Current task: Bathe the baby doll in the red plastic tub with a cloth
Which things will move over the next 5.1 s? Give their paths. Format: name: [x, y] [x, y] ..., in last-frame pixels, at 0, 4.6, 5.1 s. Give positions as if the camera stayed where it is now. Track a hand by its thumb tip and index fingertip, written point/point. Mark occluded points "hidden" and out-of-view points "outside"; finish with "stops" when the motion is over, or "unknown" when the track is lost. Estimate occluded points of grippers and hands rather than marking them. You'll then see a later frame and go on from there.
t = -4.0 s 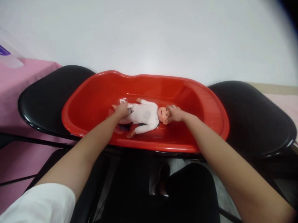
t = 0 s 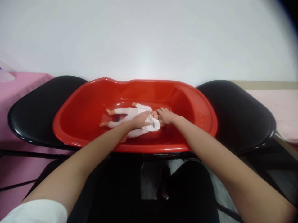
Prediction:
small white patterned washcloth: [151, 122] [126, 109] [137, 114]
left hand: [152, 125]/[151, 113] [126, 108]/[125, 106] [137, 116]/[137, 110]
right hand: [156, 122]/[155, 113] [164, 123]/[160, 110] [164, 124]/[159, 109]

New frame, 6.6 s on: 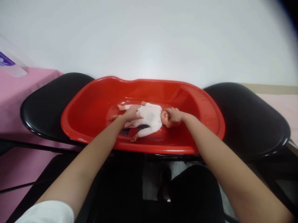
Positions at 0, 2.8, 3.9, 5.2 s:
small white patterned washcloth: [134, 119] [123, 128] [145, 118] hidden
left hand: [141, 117]/[140, 107] [130, 119]/[125, 113] [151, 119]/[150, 112] unknown

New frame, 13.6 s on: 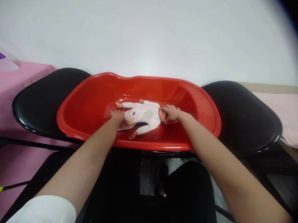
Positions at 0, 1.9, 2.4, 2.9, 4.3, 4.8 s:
small white patterned washcloth: [129, 118] [129, 118] [130, 105] [154, 112] [151, 110] [143, 107]
left hand: [128, 121]/[123, 111] [129, 128]/[128, 118] [130, 103]/[132, 98] [154, 113]/[155, 106] [153, 115]/[158, 107] [148, 107]/[148, 103]

